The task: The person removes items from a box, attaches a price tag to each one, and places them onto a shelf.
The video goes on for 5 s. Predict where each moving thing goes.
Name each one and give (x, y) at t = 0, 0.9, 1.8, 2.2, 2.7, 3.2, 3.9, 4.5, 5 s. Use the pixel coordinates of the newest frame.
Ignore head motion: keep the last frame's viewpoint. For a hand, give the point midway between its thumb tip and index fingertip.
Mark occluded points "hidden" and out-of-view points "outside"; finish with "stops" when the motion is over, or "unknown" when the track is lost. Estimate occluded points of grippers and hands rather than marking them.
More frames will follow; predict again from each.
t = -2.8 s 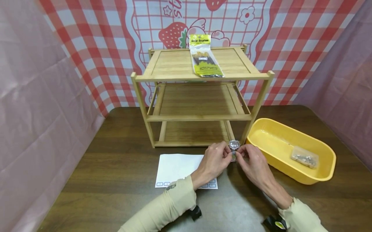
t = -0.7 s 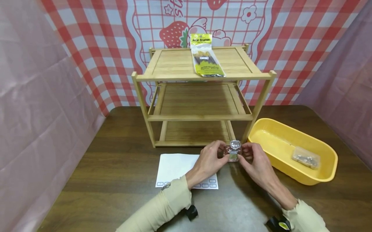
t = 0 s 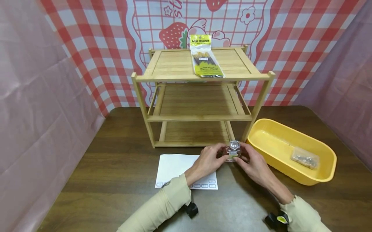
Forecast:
small blue-bordered price sticker: (233, 152) (233, 154) (233, 149) (234, 145) (233, 142) (231, 141) (229, 140) (226, 139) (224, 136)
pink glass perfume bottle: (232, 153) (233, 155) (232, 149) (232, 145) (231, 142) (230, 142) (228, 140) (225, 140) (222, 137)
left hand: (231, 151) (232, 152) (216, 143) (194, 133) (171, 126) (151, 119) (147, 114) (150, 113) (150, 113)
right hand: (239, 151) (239, 153) (240, 148) (241, 144) (240, 142) (238, 141) (237, 140) (234, 139) (232, 137)

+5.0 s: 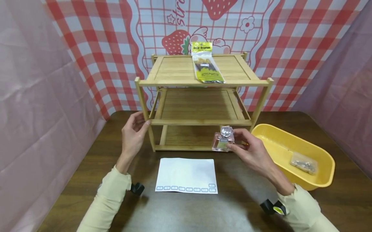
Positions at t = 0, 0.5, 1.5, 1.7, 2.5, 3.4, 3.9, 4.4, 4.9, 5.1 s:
small blue-bordered price sticker: (224, 140) (221, 132) (215, 118) (214, 116) (209, 109) (203, 104) stops
pink glass perfume bottle: (223, 140) (220, 133) (215, 119) (214, 117) (208, 111) (204, 106) stops
right hand: (232, 140) (229, 132) (223, 119) (222, 116) (217, 109) (211, 105) stops

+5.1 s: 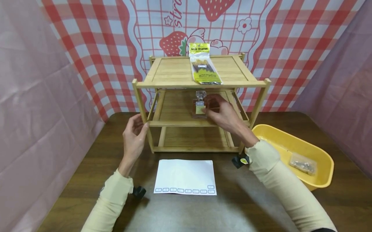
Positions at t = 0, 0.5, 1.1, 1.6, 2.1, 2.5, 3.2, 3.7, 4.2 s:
left hand: (150, 119) (150, 120) (149, 123) (167, 128) (191, 134) (205, 138) (220, 143) (228, 145) (232, 147)
right hand: (208, 105) (218, 107) (227, 125) (239, 134) (259, 140) (270, 141) (292, 144) (301, 146) (302, 146)

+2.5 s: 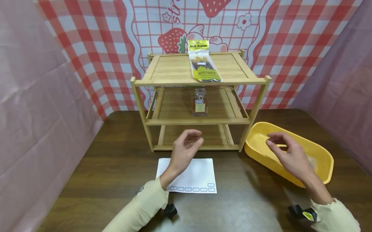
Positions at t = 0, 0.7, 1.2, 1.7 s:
left hand: (204, 137) (220, 142) (228, 144) (232, 145)
right hand: (270, 139) (292, 142) (301, 144) (302, 144)

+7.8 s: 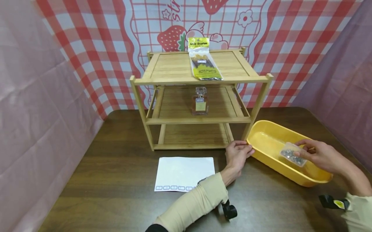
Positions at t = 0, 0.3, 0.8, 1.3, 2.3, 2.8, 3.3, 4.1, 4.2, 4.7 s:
clear plastic case of metal pins: (294, 155) (294, 151) (284, 152) (268, 158) (243, 169) (237, 170) (235, 168) stops
left hand: (253, 145) (253, 144) (244, 140) (229, 138) (203, 139) (199, 139) stops
right hand: (297, 150) (297, 146) (288, 147) (271, 153) (244, 164) (238, 166) (235, 163) stops

